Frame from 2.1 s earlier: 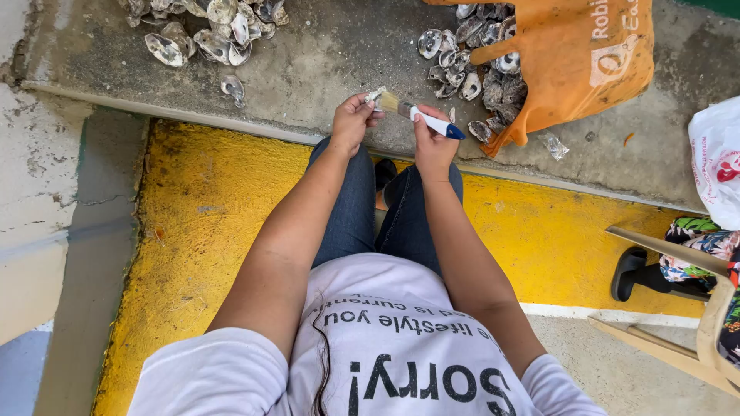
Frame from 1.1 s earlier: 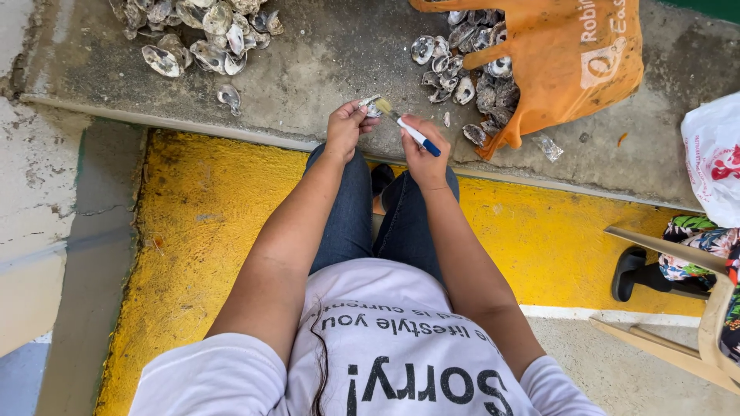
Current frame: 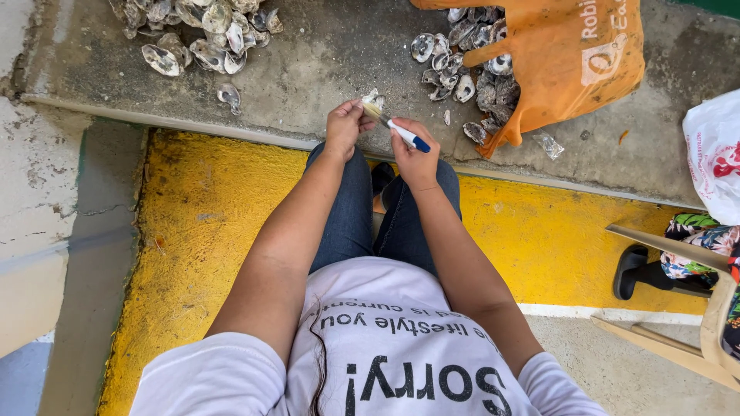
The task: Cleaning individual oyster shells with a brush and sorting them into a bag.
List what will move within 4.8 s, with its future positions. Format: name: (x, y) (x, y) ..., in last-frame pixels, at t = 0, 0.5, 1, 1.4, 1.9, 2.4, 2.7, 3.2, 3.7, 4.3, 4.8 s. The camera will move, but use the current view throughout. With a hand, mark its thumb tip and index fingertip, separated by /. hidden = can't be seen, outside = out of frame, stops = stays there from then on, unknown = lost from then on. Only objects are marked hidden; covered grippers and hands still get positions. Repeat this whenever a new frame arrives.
white and blue handled paintbrush: (398, 128) (423, 116) (422, 114) (411, 120) (408, 121) (405, 120) (401, 123) (415, 128) (404, 122) (419, 123) (410, 122)
left hand: (360, 104)/(368, 103) (364, 107)/(373, 102) (374, 115)/(365, 93) (372, 117)/(366, 92) (371, 115)/(370, 99) (369, 114)/(368, 101) (369, 113)/(367, 100) (370, 116)/(368, 93) (375, 125)/(373, 95) stops
right hand: (392, 131)/(394, 121) (418, 117)/(422, 107) (421, 113)/(424, 106) (405, 123)/(408, 113) (401, 123)/(406, 112) (402, 123)/(405, 114) (396, 125)/(398, 114) (410, 128)/(413, 121) (398, 126)/(399, 115) (412, 124)/(414, 114) (405, 123)/(407, 115)

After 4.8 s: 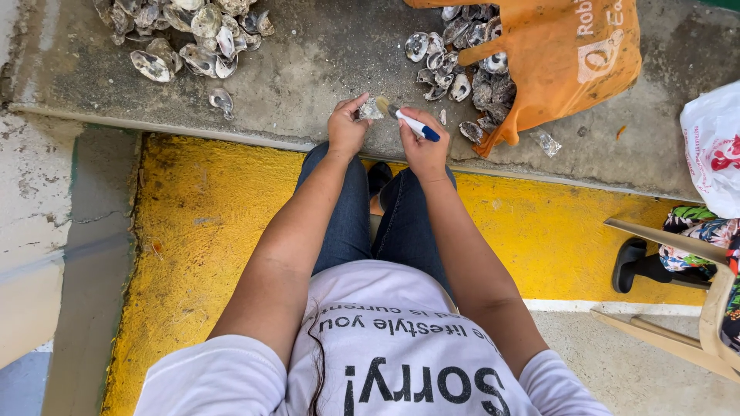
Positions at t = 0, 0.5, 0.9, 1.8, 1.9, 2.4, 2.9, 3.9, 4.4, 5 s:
white and blue handled paintbrush: (407, 119) (419, 117) (413, 116) (432, 118) (414, 118) (405, 116) (420, 116) (410, 121) (417, 115) (403, 111)
small gray-white oyster shell: (370, 110) (366, 109) (365, 111) (367, 105) (370, 103) (369, 106) (371, 106) (361, 100) (364, 98) (363, 91)
left hand: (372, 122)/(368, 93) (363, 116)/(360, 85) (362, 116)/(362, 93) (368, 112)/(369, 96) (363, 105)/(370, 97) (365, 102)/(370, 96) (361, 100)/(366, 97) (350, 98)/(356, 94) (355, 99)/(357, 91) (360, 100)/(361, 90)
right hand: (401, 121)/(403, 112) (411, 116)/(414, 108) (405, 115)/(406, 106) (423, 116)/(426, 107) (408, 120)/(410, 111) (398, 119)/(400, 108) (415, 116)/(418, 107) (405, 123)/(408, 114) (410, 117)/(412, 107) (400, 115)/(402, 105)

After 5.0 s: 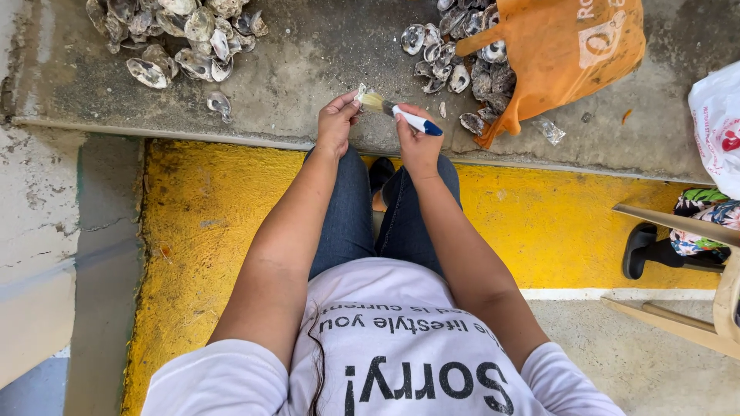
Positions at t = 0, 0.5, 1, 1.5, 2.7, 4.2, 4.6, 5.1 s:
white and blue handled paintbrush: (401, 113) (417, 106) (398, 116) (410, 115) (412, 122) (405, 105) (402, 97) (402, 105)
small gray-white oyster shell: (362, 95) (365, 96) (360, 85) (358, 90) (345, 80) (353, 86) stops
left hand: (359, 104)/(360, 94) (356, 100)/(358, 92) (353, 95)/(353, 88) (350, 97)/(349, 92) (339, 89)/(337, 82) (347, 91)/(349, 83) stops
right hand: (398, 117)/(399, 107) (412, 105)/(414, 96) (392, 116)/(393, 107) (404, 114)/(405, 105) (419, 119)/(412, 113) (400, 104)/(401, 95) stops

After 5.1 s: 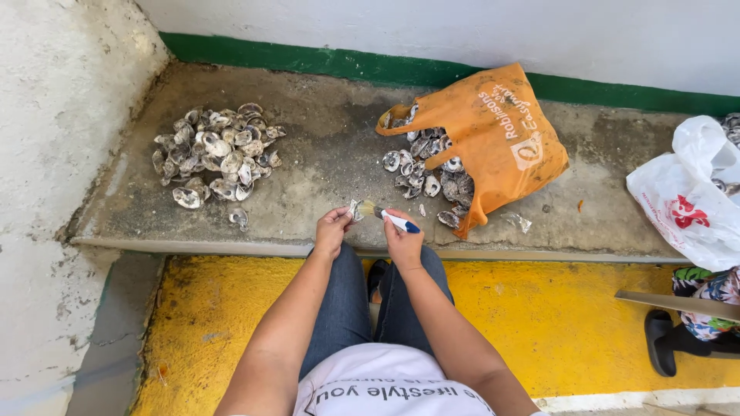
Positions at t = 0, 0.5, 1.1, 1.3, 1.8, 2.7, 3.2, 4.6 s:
white and blue handled paintbrush: (390, 218) (392, 217) (384, 220) (385, 221) (390, 219) (386, 222) (392, 210) (415, 193)
left hand: (349, 215)/(351, 209) (350, 215)/(352, 209) (351, 213)/(353, 208) (351, 213)/(354, 207) (351, 213)/(353, 208) (350, 213)/(352, 207) (346, 203)/(347, 199) (291, 231)/(292, 222)
right hand: (386, 218)/(388, 211) (387, 218)/(389, 209) (381, 222)/(382, 214) (380, 223)/(382, 215) (387, 221)/(388, 214) (380, 223)/(380, 214) (387, 211)/(389, 204) (420, 186)/(417, 182)

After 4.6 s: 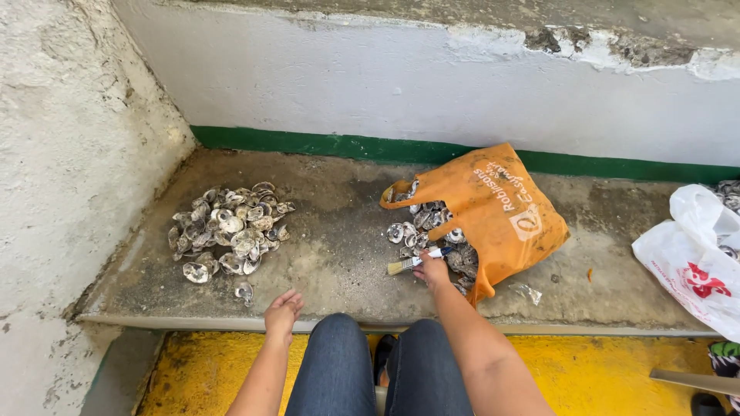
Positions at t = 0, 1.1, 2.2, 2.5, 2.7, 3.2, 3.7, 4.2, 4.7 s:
white and blue handled paintbrush: (416, 260) (379, 284) (382, 292) (375, 301) (371, 301) (382, 293) stops
cream oyster shell with dark spots: hidden (363, 273) (350, 285) stops
left hand: (294, 300)/(295, 291) (354, 272)/(361, 266) (342, 273)/(354, 275) stops
right hand: (421, 253)/(419, 249) (373, 282)/(368, 278) (378, 293)/(379, 284) (372, 303)/(372, 295) (370, 302)/(370, 293) (381, 297)/(381, 288) stops

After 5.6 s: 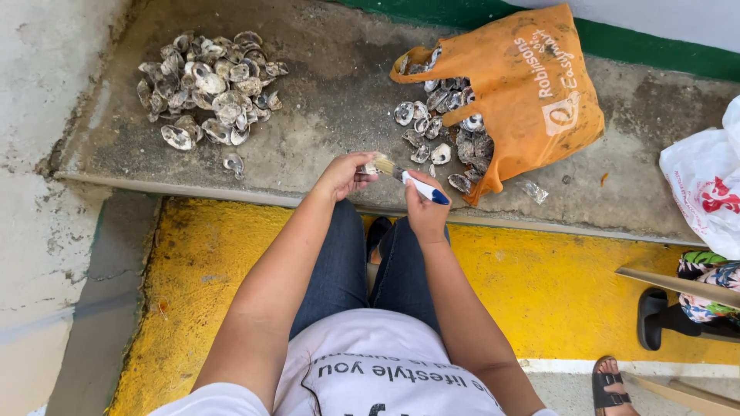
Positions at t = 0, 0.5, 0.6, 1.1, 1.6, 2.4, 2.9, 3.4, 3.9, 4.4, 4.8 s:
white and blue handled paintbrush: (410, 181) (411, 174) (414, 173) (404, 170) (408, 166) (399, 172) (414, 167) (402, 169) (407, 165) stops
cream oyster shell with dark spots: (373, 165) (370, 149) (370, 151) (364, 139) (363, 144) (360, 134) (363, 139) (364, 145) (371, 143) (366, 144) (365, 145)
left hand: (368, 153)/(379, 156) (369, 161)/(373, 134) (369, 161)/(371, 137) (361, 151)/(348, 111) (355, 151)/(357, 114) (353, 144)/(353, 125) (359, 152)/(357, 127) (364, 157)/(365, 130) (358, 140)/(371, 146) (353, 145)/(362, 134) (353, 146)/(367, 147)
right hand: (409, 182)/(411, 172) (410, 176)/(410, 166) (411, 175)/(411, 166) (402, 173)/(405, 160) (406, 168)/(408, 158) (396, 173)/(396, 162) (406, 168)/(407, 155) (401, 168)/(404, 157) stops

